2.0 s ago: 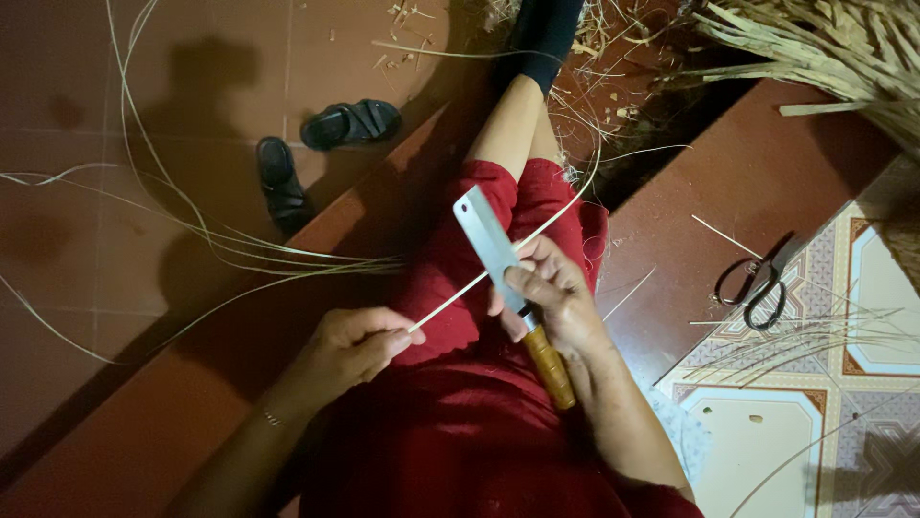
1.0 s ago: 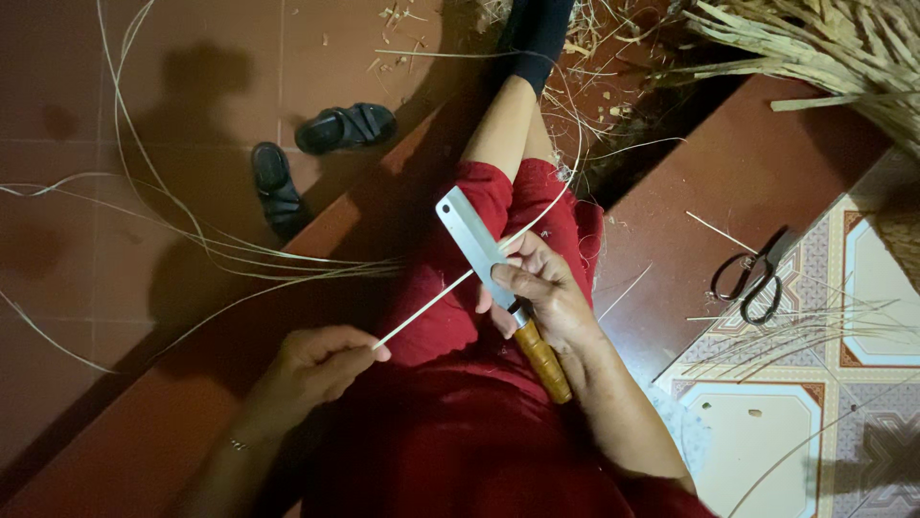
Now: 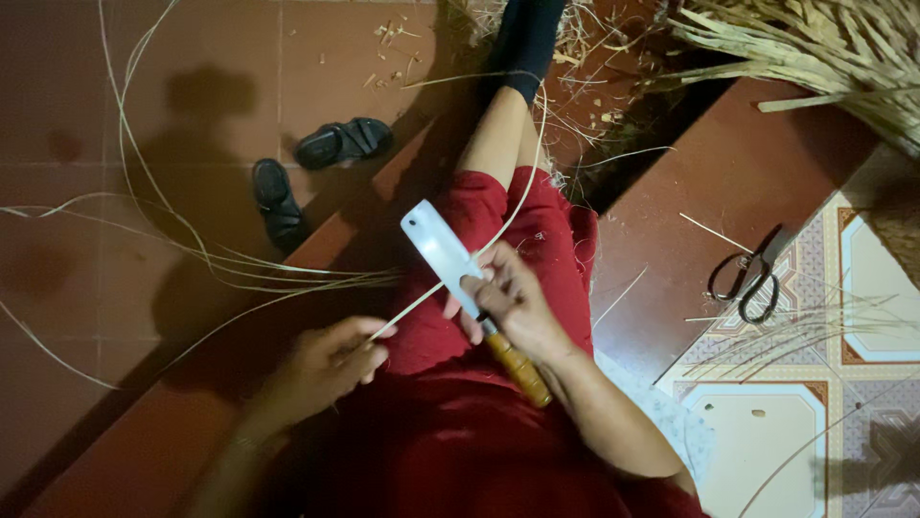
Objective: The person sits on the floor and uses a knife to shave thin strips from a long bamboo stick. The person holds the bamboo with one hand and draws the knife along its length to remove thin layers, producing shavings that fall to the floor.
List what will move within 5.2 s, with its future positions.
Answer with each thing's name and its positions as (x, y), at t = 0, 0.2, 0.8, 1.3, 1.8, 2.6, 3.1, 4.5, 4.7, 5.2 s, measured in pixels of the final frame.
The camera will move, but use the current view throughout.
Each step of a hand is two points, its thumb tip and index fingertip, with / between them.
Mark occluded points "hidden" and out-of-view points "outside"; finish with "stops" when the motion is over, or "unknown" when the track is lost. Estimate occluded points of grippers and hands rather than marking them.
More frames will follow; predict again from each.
cleaver knife with wooden handle: (476, 304) (458, 333) (467, 311) (465, 306) (483, 279) (524, 248) (521, 248) (512, 259) (534, 249) (543, 238)
thin flexible bamboo strip: (486, 248) (471, 260) (476, 242) (468, 249) (450, 266) (427, 267) (415, 261) (436, 261) (429, 262) (393, 261)
left hand: (377, 352)/(392, 336) (411, 322)/(417, 315) (379, 348)/(385, 356) (354, 374)/(359, 381) (314, 403)/(323, 407) (243, 392)/(251, 392) (234, 359)/(248, 356) (334, 328)/(343, 331) (309, 335)/(319, 339) (279, 316)/(293, 304)
right hand: (469, 282)/(470, 270) (450, 308)/(445, 294) (459, 291)/(454, 271) (459, 282)/(454, 268) (479, 257)/(476, 242) (523, 221)/(519, 207) (519, 220)/(525, 208) (514, 233)/(515, 215) (535, 222)/(534, 208) (546, 211)/(549, 196)

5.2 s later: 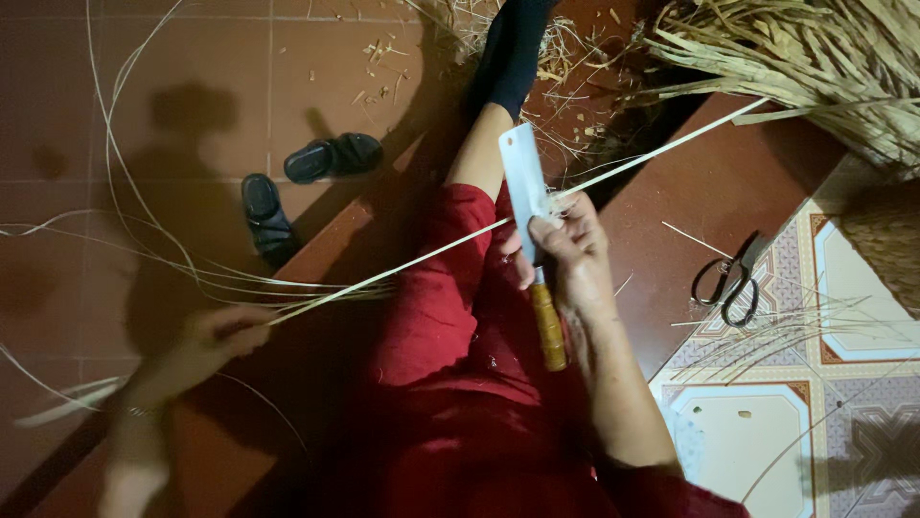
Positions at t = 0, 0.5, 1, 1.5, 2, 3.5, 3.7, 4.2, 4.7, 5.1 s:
cleaver knife with wooden handle: (535, 248) (480, 284) (548, 248) (595, 238) (561, 257) (417, 206) (370, 235) (375, 245) (558, 218) (560, 221)
thin flexible bamboo strip: (388, 273) (368, 289) (326, 300) (287, 272) (309, 227) (273, 268) (254, 271) (270, 282) (247, 276) (201, 256)
left hand: (273, 331)/(287, 319) (423, 274)/(427, 273) (362, 294)/(372, 296) (361, 244)/(366, 238) (421, 217)/(427, 216) unknown
right hand: (537, 222)/(539, 206) (478, 259)/(477, 239) (547, 215)/(550, 205) (609, 203)/(591, 163) (563, 211)/(546, 185) (399, 161)/(389, 153) (339, 192)/(333, 181) (338, 205)/(337, 208) (558, 169)/(547, 157) (566, 163)/(559, 155)

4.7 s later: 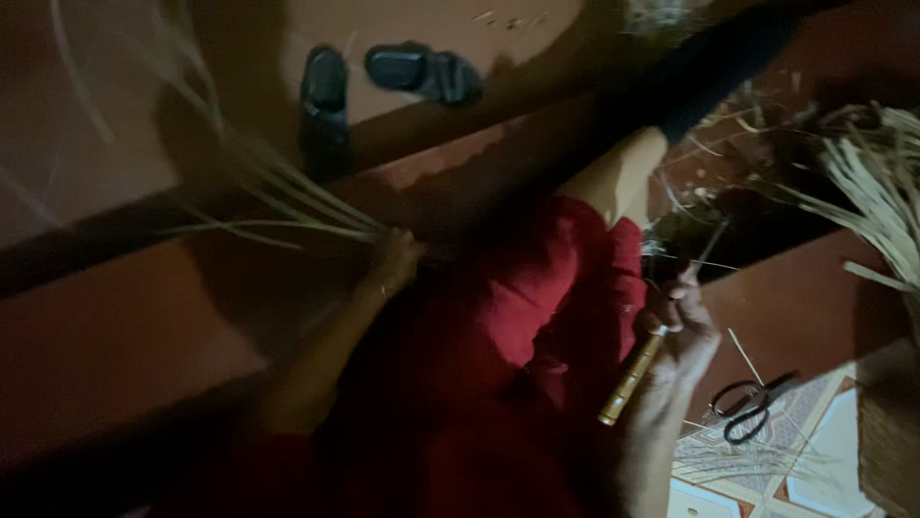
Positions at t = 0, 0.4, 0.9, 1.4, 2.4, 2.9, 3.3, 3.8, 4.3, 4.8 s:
cleaver knife with wooden handle: (664, 322) (666, 327) (676, 359) (672, 339) outside outside outside (489, 2) outside (583, 22)
thin flexible bamboo strip: (280, 180) (244, 146) (327, 218) (248, 158) hidden hidden hidden hidden hidden hidden
left hand: (436, 247)/(436, 248) (515, 261)/(515, 260) (875, 150)/(881, 135) (691, 157)/(702, 140) (384, 103)/(391, 102) (372, 157)/(374, 163) (375, 177)/(376, 178) (382, 163)/(382, 162) (407, 94)/(412, 97) outside
right hand: (693, 274)/(690, 257) (704, 272)/(701, 260) (736, 281)/(714, 265) (718, 262)/(706, 252) outside outside outside outside outside (524, 9)/outside

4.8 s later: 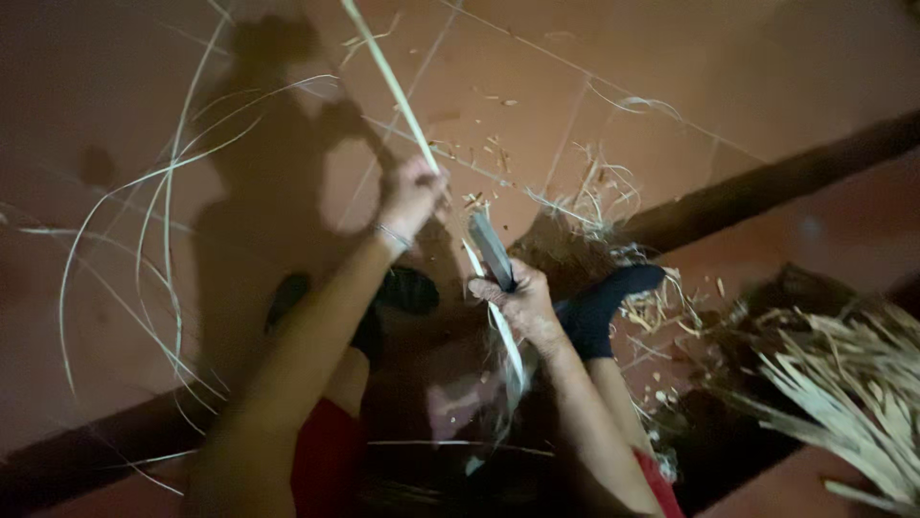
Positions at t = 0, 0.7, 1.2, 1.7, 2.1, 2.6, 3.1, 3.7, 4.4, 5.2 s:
cleaver knife with wooden handle: (506, 281) (634, 350) outside outside outside outside outside outside outside outside
long wider bamboo strip: (410, 118) (357, 75) (587, 482) outside outside outside outside outside outside outside
left hand: (456, 155)/(461, 148) (435, 66)/(434, 72) outside outside outside outside outside outside outside outside
right hand: (455, 273)/(463, 258) (622, 320)/(627, 311) outside outside outside outside outside outside outside outside

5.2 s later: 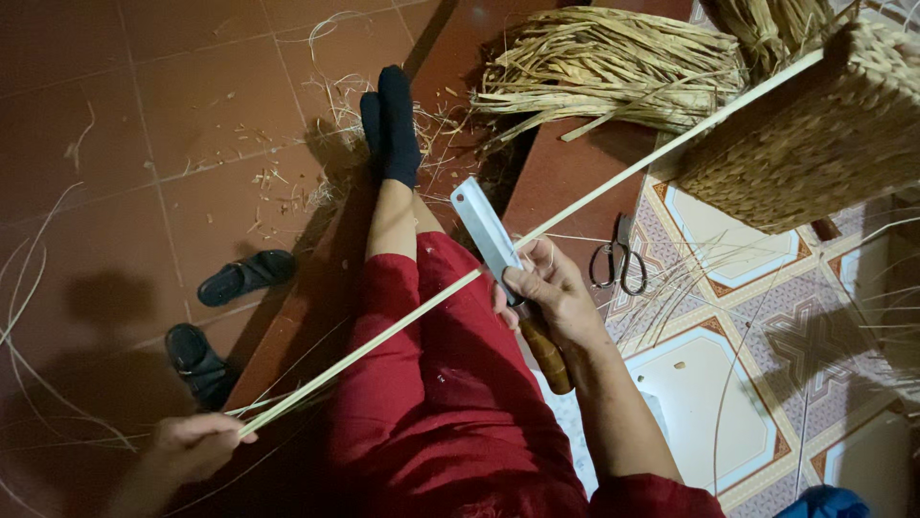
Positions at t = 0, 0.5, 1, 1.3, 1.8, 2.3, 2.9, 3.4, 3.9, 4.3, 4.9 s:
cleaver knife with wooden handle: (513, 288) (442, 331) (436, 337) (455, 324) (479, 306) (499, 290) (527, 271) (527, 293) (454, 338) (469, 323) (485, 324)
long wider bamboo strip: (431, 302) (404, 324) (396, 331) (378, 343) (348, 369) (318, 390) (300, 403) (288, 380) (302, 408) (311, 409) (312, 387)
left hand: (252, 423)/(264, 423) (351, 370)/(363, 360) (389, 341)/(394, 340) (369, 354)/(375, 354) (338, 383)/(348, 381) (299, 405)/(312, 407) (267, 423)/(273, 424) (272, 397)/(281, 393) (342, 386)/(351, 376) (367, 373)/(372, 372) (373, 342)/(379, 338)
right hand: (508, 272)/(506, 259) (437, 319)/(433, 307) (433, 327)/(427, 313) (449, 314)/(445, 297) (474, 296)/(471, 280) (496, 281)/(496, 269) (536, 255)/(530, 245) (524, 277)/(514, 243) (448, 331)/(437, 313) (468, 312)/(461, 295) (485, 306)/(474, 276)

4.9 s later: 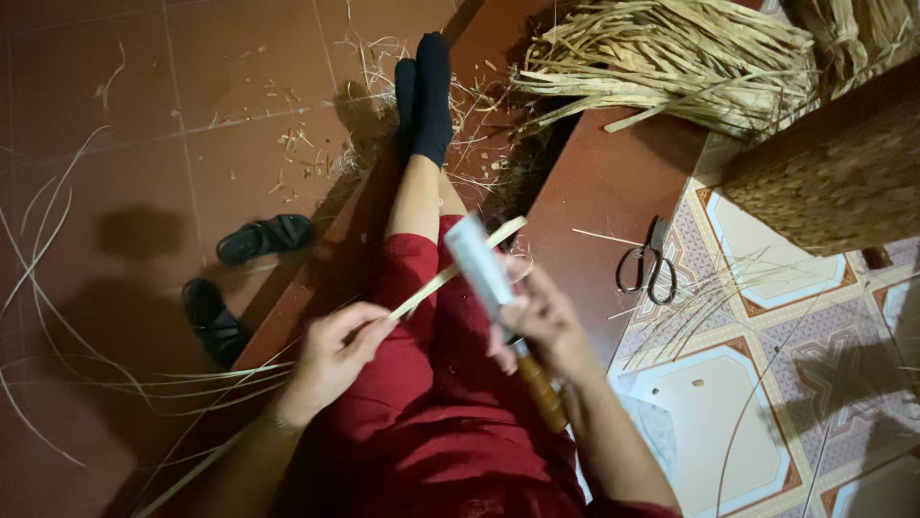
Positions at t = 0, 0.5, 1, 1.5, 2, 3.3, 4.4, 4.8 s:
cleaver knife with wooden handle: (507, 324) (620, 245) (498, 320) (465, 341) (487, 326) (477, 317) (507, 300) (541, 278)
long wider bamboo strip: (323, 367) (406, 330) (412, 315) (440, 304) (433, 308) (355, 351) (303, 395) (288, 400)
left hand: (388, 326)/(394, 322) (360, 341)/(378, 360) (395, 335)/(400, 331) (409, 331)/(412, 328) (389, 340)/(389, 336) (318, 363)/(326, 363) (353, 372)/(357, 369) (339, 372)/(343, 369)
right hand: (510, 305)/(502, 272) (627, 228)/(617, 195) (495, 306)/(490, 253) (455, 326)/(444, 302) (482, 312)/(477, 288) (474, 304)/(472, 287) (507, 285)/(505, 269) (550, 253)/(548, 245)

